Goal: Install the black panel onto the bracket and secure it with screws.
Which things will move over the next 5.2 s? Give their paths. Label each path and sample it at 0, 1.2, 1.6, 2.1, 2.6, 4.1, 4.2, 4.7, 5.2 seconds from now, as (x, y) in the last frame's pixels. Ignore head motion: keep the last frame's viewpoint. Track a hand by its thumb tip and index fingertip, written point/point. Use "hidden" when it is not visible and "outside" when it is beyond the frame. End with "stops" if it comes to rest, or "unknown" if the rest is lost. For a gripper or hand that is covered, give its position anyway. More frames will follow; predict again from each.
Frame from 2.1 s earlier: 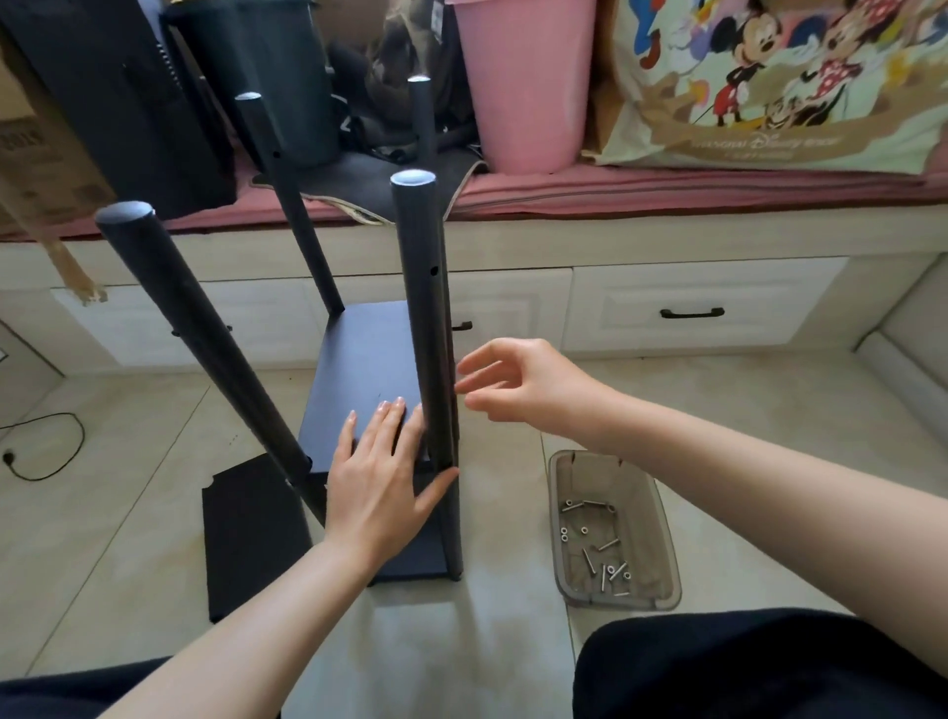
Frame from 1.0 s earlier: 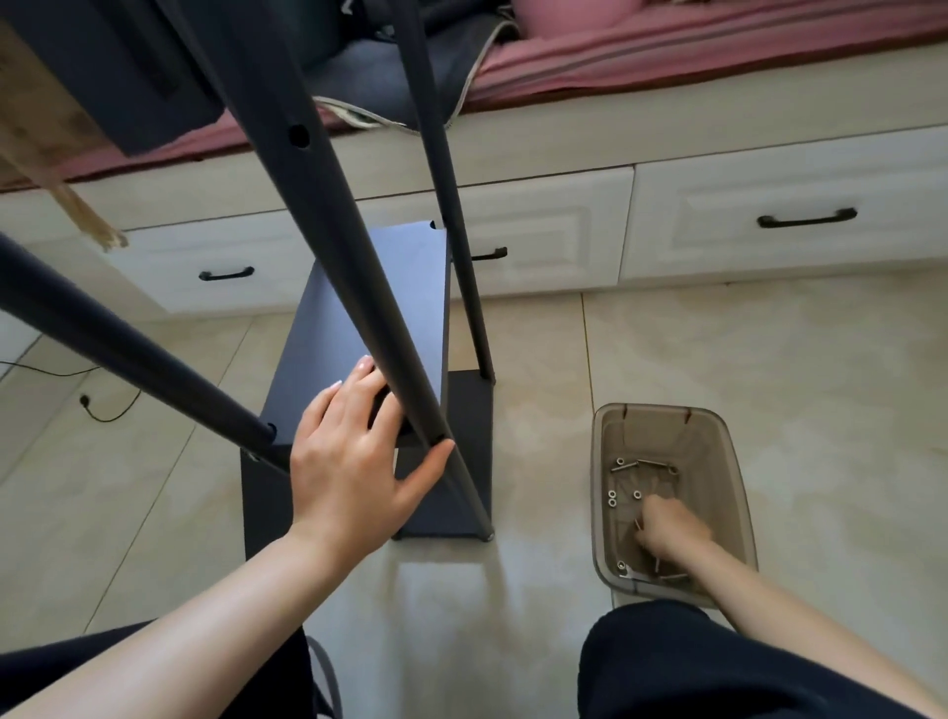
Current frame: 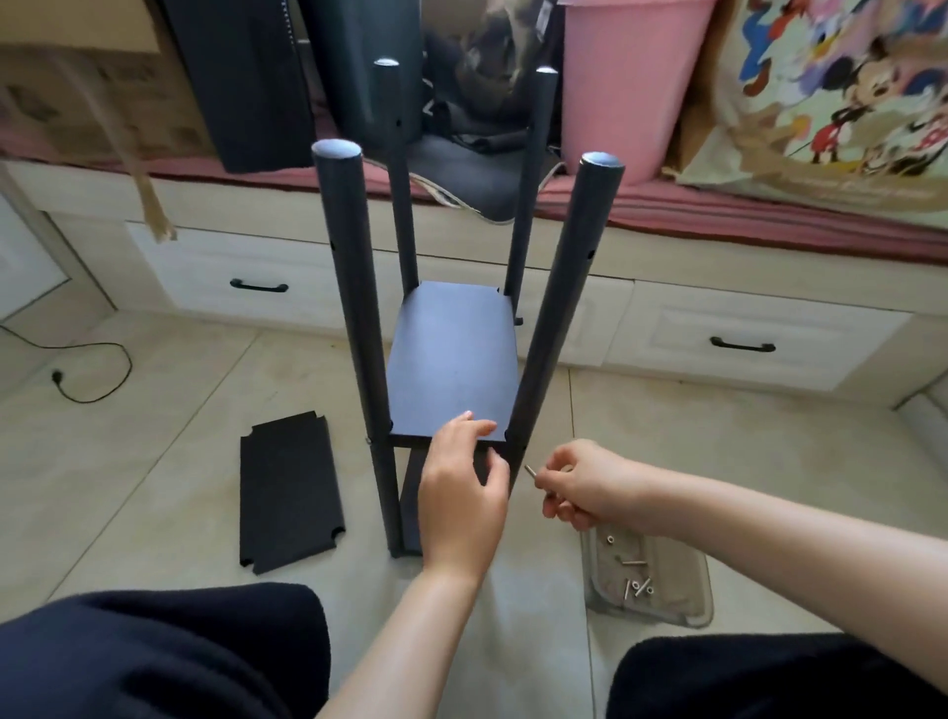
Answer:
silver screw: (530, 473) (527, 455) (530, 456) (529, 453) (530, 453) (528, 452) (529, 451) (530, 449) hidden
left hand: (490, 454)/(493, 427) (507, 439)/(514, 439) (509, 434)/(519, 437) (508, 434)/(520, 439) (507, 434)/(518, 432) stops
right hand: (539, 474)/(542, 488) (519, 473)/(528, 466) (526, 471)/(534, 466) (532, 468)/(534, 463) (534, 466)/(535, 461) (527, 460)/(543, 463) (528, 460)/(543, 463) (525, 452)/(535, 461) (524, 449)/(528, 451)

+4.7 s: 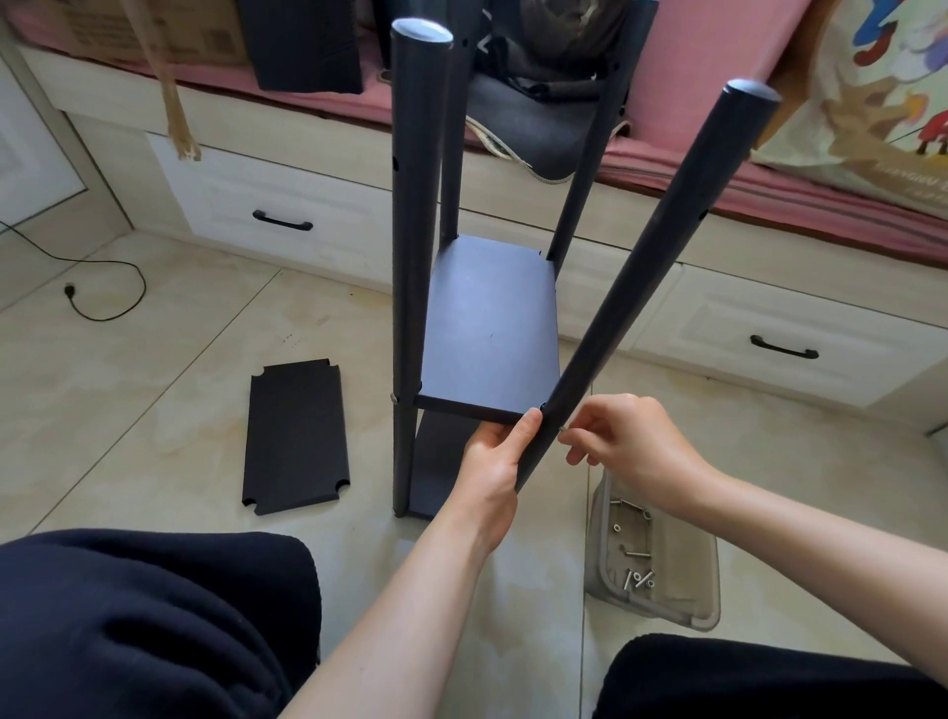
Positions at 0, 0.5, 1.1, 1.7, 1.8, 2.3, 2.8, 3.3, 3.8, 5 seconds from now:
left hand: (537, 410)/(546, 411) (539, 408)/(545, 408) (523, 393)/(528, 399) (520, 394)/(525, 398) (518, 396)/(522, 399) (516, 398)/(522, 405) (512, 392)/(521, 404) (511, 394)/(520, 407) (512, 396)/(520, 413) (511, 398)/(525, 420)
right hand: (559, 433)/(568, 444) (557, 430)/(562, 432) (553, 432)/(562, 403) (552, 433)/(561, 402) (551, 434)/(554, 401) (544, 437)/(553, 408) (547, 441)/(555, 409) (548, 437)/(558, 408) (547, 443)/(552, 411) (544, 446)/(551, 414)

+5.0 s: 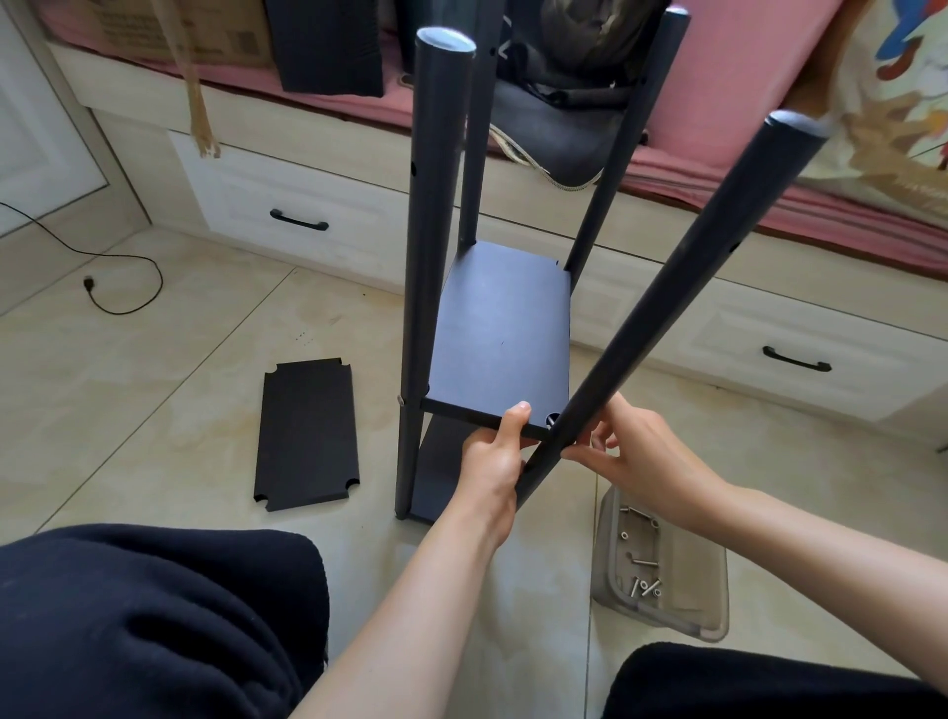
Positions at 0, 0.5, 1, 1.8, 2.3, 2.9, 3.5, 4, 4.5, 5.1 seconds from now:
black metal shelf rack: (499, 335) (499, 334) (498, 334) (518, 311) (524, 313) (522, 311) (522, 312) (517, 311) stops
left hand: (528, 404)/(540, 426) (523, 399)/(537, 423) (519, 398)/(538, 416) (543, 345)/(563, 363) (561, 355)/(579, 375) (548, 349)/(568, 367) (552, 354)/(571, 373) (544, 357)/(565, 374) (547, 357)/(567, 378) (531, 364)/(547, 368)
right hand: (560, 452)/(569, 421) (561, 449)/(551, 424) (558, 447)/(550, 423) (590, 394)/(589, 371) (588, 404)/(592, 376) (586, 398)/(594, 367) (590, 407)/(598, 357) (587, 402)/(591, 360) (583, 405)/(588, 361) (566, 408)/(571, 345)

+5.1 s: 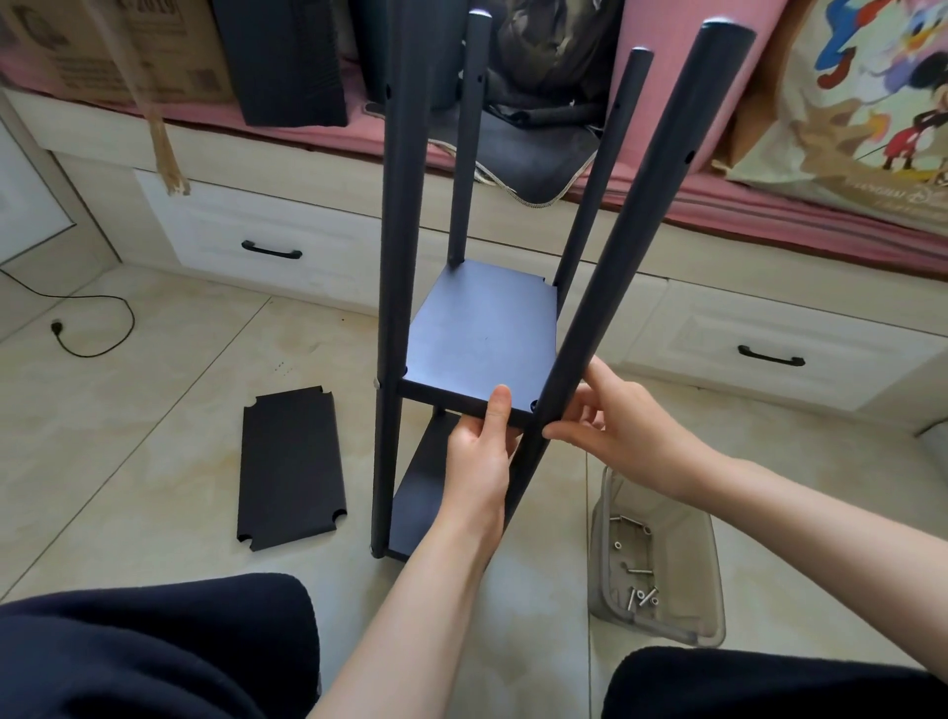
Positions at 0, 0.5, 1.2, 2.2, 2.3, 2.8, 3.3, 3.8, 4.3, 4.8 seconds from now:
black metal shelf rack: (483, 340) (464, 358) (468, 357) (475, 356) (480, 357) (495, 359) (491, 360) (482, 355) (454, 339) (334, 326)
left hand: (505, 386)/(522, 388) (490, 433)/(512, 443) (472, 478)/(483, 413) (526, 459)/(492, 417) (526, 458)/(491, 418) (526, 455)/(489, 434) (524, 459)/(490, 439) (534, 464)/(498, 422) (529, 435)/(508, 401) (364, 401)/(356, 378)
right hand: (542, 428)/(541, 366) (520, 466)/(527, 435) (527, 465)/(537, 437) (661, 522)/(654, 520) (657, 536)/(651, 533) (622, 547)/(623, 536) (621, 552)/(621, 547) (560, 474)/(561, 477) (509, 421)/(501, 440) (415, 389)/(417, 400)

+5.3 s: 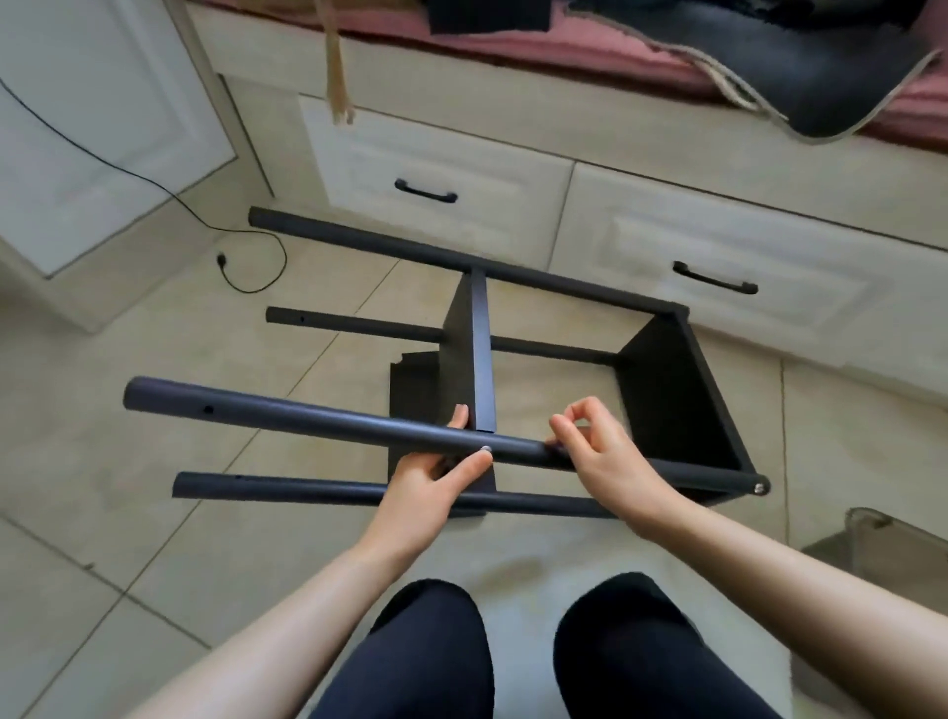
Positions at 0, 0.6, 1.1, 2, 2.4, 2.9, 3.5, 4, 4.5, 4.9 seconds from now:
silver screw: (486, 449) (464, 457) (460, 447) (470, 477) (465, 488) stops
small silver nut: hidden hidden hidden (538, 432) (495, 454) hidden hidden hidden hidden hidden
left hand: (488, 455)/(466, 400) (470, 460)/(456, 421) (462, 444)/(412, 482) (479, 476)/(478, 428) (474, 490)/(482, 443) (475, 489)/(490, 435) stops
right hand: (550, 416)/(556, 428) (524, 427)/(534, 441) (519, 425)/(529, 439) (523, 429)/(541, 434) (491, 460)/(484, 452) (478, 451)/(476, 449) (466, 471)/(479, 461) (467, 471)/(466, 476) (465, 478)/(484, 473) (468, 477)/(486, 471)

